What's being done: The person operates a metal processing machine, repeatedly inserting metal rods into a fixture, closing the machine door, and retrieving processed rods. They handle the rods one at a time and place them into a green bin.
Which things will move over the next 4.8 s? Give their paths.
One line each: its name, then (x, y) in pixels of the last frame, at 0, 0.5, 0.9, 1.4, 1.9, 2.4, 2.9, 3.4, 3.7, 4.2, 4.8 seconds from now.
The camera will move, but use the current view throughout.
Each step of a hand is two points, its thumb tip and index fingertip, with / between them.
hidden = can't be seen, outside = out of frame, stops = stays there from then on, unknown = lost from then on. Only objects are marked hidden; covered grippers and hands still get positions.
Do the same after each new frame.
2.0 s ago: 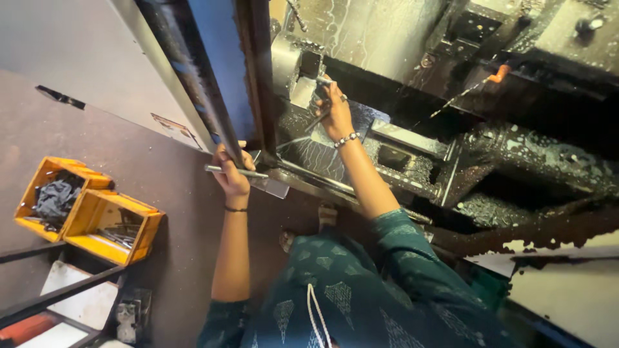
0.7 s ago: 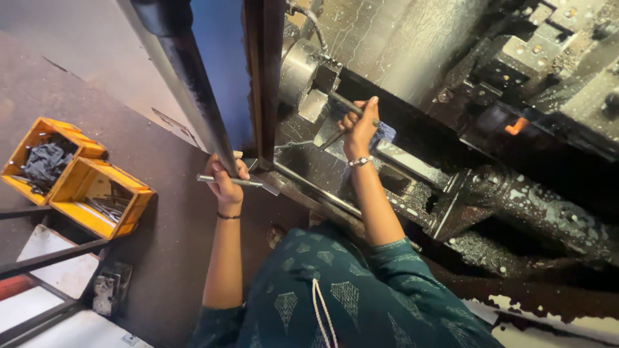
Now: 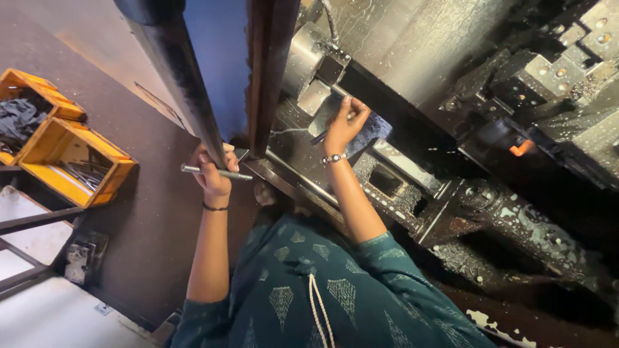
machined steel rod: (217, 172) (217, 174) (218, 170) (224, 160) (227, 134) (273, 158) (364, 226) (381, 224) (357, 223) outside outside
steel rod with turned end: (322, 136) (327, 148) (338, 202) (351, 264) outside outside outside outside outside outside outside
blue sliding machine door with windows: (219, 72) (219, 72) (219, 72) (213, 129) (238, 133) (257, 167) (355, 233) (352, 235) (372, 243) outside outside
left hand: (200, 157)/(225, 151) (202, 157)/(227, 154) (206, 153)/(231, 151) (212, 141)/(233, 137) (207, 104)/(226, 114) (266, 140)/(277, 128) (364, 218)/(370, 193) (376, 213)/(377, 186) (362, 211)/(377, 196) outside outside
right hand: (347, 98)/(352, 100) (341, 113)/(352, 100) (342, 112)/(346, 103) (369, 243)/(367, 238) outside outside outside outside outside outside outside

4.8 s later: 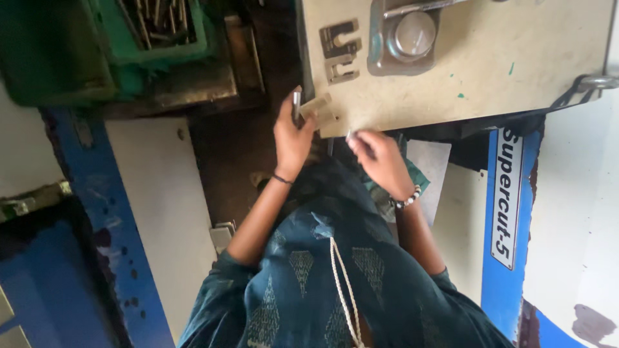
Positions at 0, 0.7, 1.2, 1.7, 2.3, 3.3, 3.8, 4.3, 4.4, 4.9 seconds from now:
machined steel rod: (296, 108) (323, 120) (322, 128) (326, 121) (320, 113) (366, 275) outside outside outside outside
steel rod with turned end: (361, 144) (362, 155) (357, 166) (358, 160) (356, 189) outside outside outside outside outside
silver slotted snap gauge: (316, 110) (344, 148) (346, 160) (346, 152) (338, 104) hidden hidden hidden hidden hidden
left hand: (312, 112)/(299, 88) (341, 130)/(342, 96) (342, 141)/(344, 103) (339, 129)/(338, 98) (320, 115)/(320, 78) (377, 286)/(373, 288) outside outside outside outside
right hand: (352, 142)/(350, 140) (361, 155)/(351, 151) (352, 161)/(347, 157) (351, 165)/(347, 158) (345, 196)/(348, 191) outside/(352, 346) outside outside outside outside

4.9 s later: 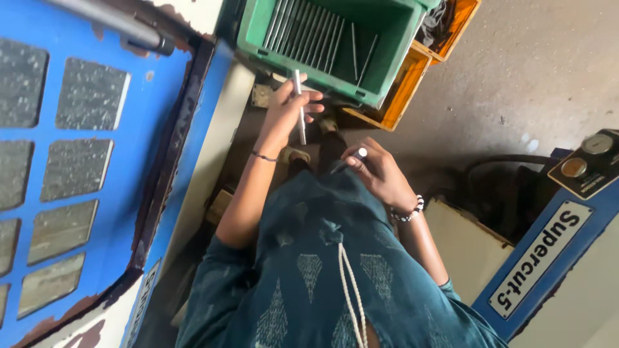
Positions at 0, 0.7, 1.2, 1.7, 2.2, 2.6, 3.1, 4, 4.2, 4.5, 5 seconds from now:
machined steel rod: (300, 107) (336, 39) hidden hidden hidden hidden hidden hidden hidden hidden hidden
steel rod with turned end: (348, 160) (377, 93) (372, 93) (371, 93) (369, 94) (361, 95) (143, 150) (145, 215) (156, 224) (171, 220) (172, 207)
blue sliding machine door with windows: (68, 159) (68, 159) (68, 159) (68, 159) (68, 159) (68, 159) (2, 154) outside outside outside outside
left hand: (306, 94)/(304, 76) (335, 53)/(331, 29) (338, 55)/(323, 21) (323, 50)/(306, 14) (265, 47)/(257, 31) (134, 33)/(54, 37) outside (115, 127)/(81, 134) (104, 144)/(78, 151) (91, 159)/(72, 168) (88, 145)/(79, 154)
right hand: (347, 161)/(346, 156) (376, 82)/(375, 91) (373, 74)/(367, 90) (372, 69)/(367, 87) (372, 65)/(365, 85) (349, 60)/(351, 79) (116, 131)/(134, 131) (144, 230)/(152, 212) (159, 234)/(164, 218) (176, 230)/(177, 215) (181, 216)/(180, 200)

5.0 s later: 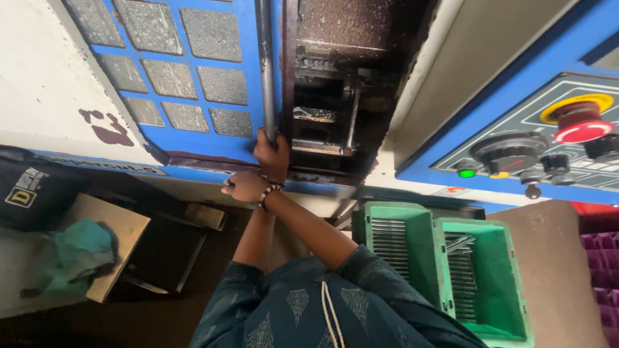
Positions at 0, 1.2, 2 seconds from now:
steel rod with turned end: (229, 184) (295, 156) (302, 171)
blue sliding machine door with windows: (179, 72) (235, 51) (232, 75)
left hand: (278, 134)/(271, 129) (376, 154)/(370, 145) (375, 150)/(370, 144)
right hand: (224, 191)/(234, 188) (286, 157)/(293, 160) (294, 175)/(301, 174)

